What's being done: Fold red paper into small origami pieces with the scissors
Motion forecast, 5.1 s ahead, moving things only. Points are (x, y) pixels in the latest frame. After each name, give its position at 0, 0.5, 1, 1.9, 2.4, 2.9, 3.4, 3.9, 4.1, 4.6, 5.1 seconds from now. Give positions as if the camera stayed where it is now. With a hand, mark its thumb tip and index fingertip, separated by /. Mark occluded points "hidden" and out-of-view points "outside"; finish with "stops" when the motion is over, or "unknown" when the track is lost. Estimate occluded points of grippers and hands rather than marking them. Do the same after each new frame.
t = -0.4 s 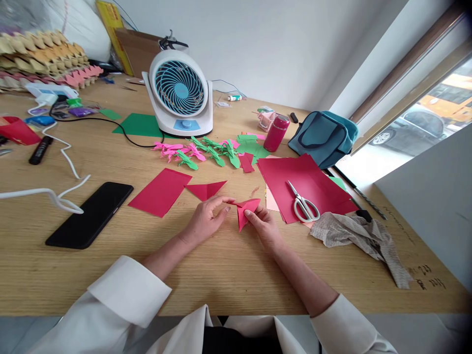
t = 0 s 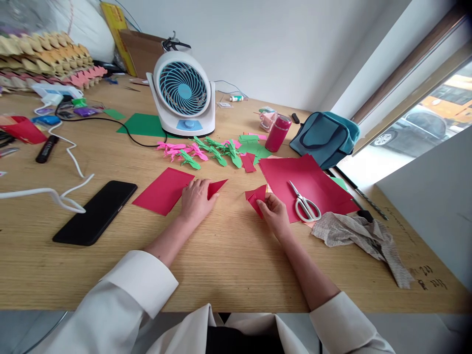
folded red paper triangle: (212, 188) (213, 185) (228, 201) (243, 218) (245, 219) (248, 222) (248, 221) stops
left hand: (217, 193)/(212, 184) (211, 189)/(212, 190) (223, 207)/(228, 194) (236, 224)/(245, 218) (237, 226)/(245, 219) (239, 231)/(245, 230) (232, 225)/(245, 219) (233, 225)/(244, 219) (233, 226)/(244, 219) (235, 224)/(244, 220) (236, 226)/(245, 224)
right hand: (256, 200)/(257, 200) (268, 200)/(268, 189) (247, 211)/(242, 204) (253, 211)/(251, 218) (250, 212)/(251, 209) (255, 221)/(255, 219) (254, 221)/(258, 222) (252, 221)/(249, 220) (252, 224)/(246, 221) (253, 231)/(244, 224) (255, 231)/(243, 224)

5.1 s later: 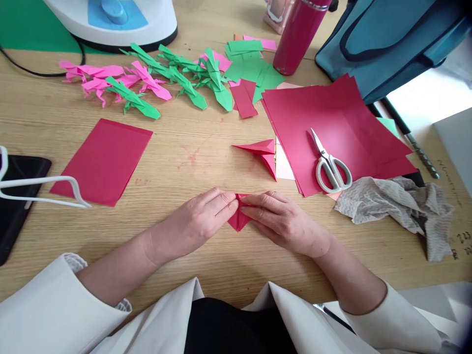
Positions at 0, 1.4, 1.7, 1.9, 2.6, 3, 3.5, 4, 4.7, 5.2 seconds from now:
right hand: (254, 221)/(236, 212) (255, 225)/(238, 219) (255, 226)/(237, 220) (254, 226)/(238, 222) (257, 225)/(240, 224) (255, 225)/(239, 223) (254, 227)/(239, 224) (255, 226)/(240, 224) (260, 221)/(241, 212) (262, 216)/(239, 208)

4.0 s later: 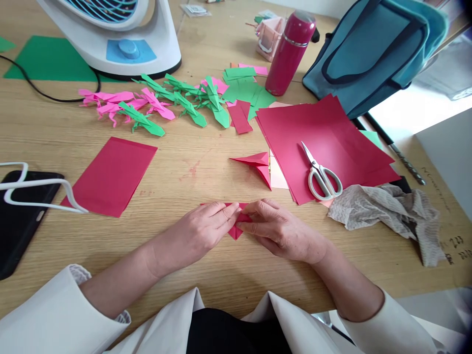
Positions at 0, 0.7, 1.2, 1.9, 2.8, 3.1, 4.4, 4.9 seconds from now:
left hand: (222, 224)/(239, 214) (221, 224)/(239, 215) (222, 224)/(238, 215) (221, 224)/(240, 214) (222, 231)/(245, 220) (222, 239)/(247, 225) (228, 213)/(223, 205) (227, 207)/(220, 208)
right hand: (252, 233)/(238, 232) (257, 228)/(239, 220) (258, 223)/(237, 216) (261, 231)/(239, 221) (273, 233)/(253, 227) (272, 230)/(255, 226) (244, 219)/(232, 212) (245, 222)/(234, 216)

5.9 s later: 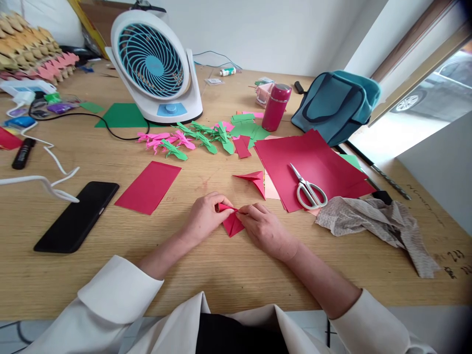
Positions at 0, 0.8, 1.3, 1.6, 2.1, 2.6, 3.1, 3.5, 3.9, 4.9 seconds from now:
left hand: (230, 209)/(232, 210) (232, 211)/(232, 213) (229, 210)/(231, 212) (230, 209)/(229, 212) (228, 210)/(225, 211) (226, 208)/(224, 212) (222, 207)/(215, 212) (221, 203)/(213, 216) (224, 206)/(222, 213) (223, 205)/(219, 210)

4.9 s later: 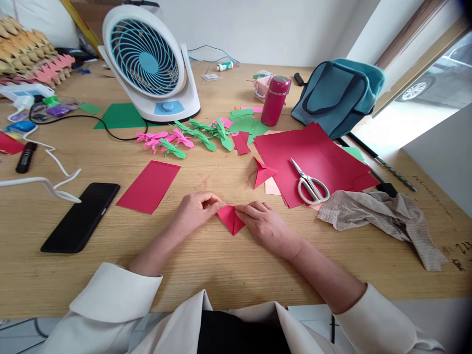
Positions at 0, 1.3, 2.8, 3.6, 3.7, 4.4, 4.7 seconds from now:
left hand: (223, 202)/(219, 207) (231, 220)/(239, 216) (225, 227)/(239, 220) (224, 226)/(240, 220) (224, 226)/(240, 220) (221, 219)/(237, 212) (221, 222)/(240, 217)
right hand: (244, 223)/(233, 215) (246, 225)/(236, 214) (250, 227)/(238, 217) (253, 235)/(240, 228) stops

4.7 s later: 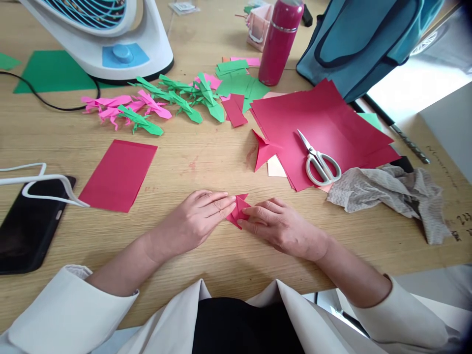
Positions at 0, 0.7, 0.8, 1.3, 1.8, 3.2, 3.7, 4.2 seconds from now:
left hand: (218, 216)/(240, 209) (218, 216)/(241, 210) (217, 216)/(241, 210) (217, 229)/(238, 209) (221, 249)/(239, 212) (236, 239)/(237, 200) (242, 227)/(237, 197) (240, 225)/(239, 197)

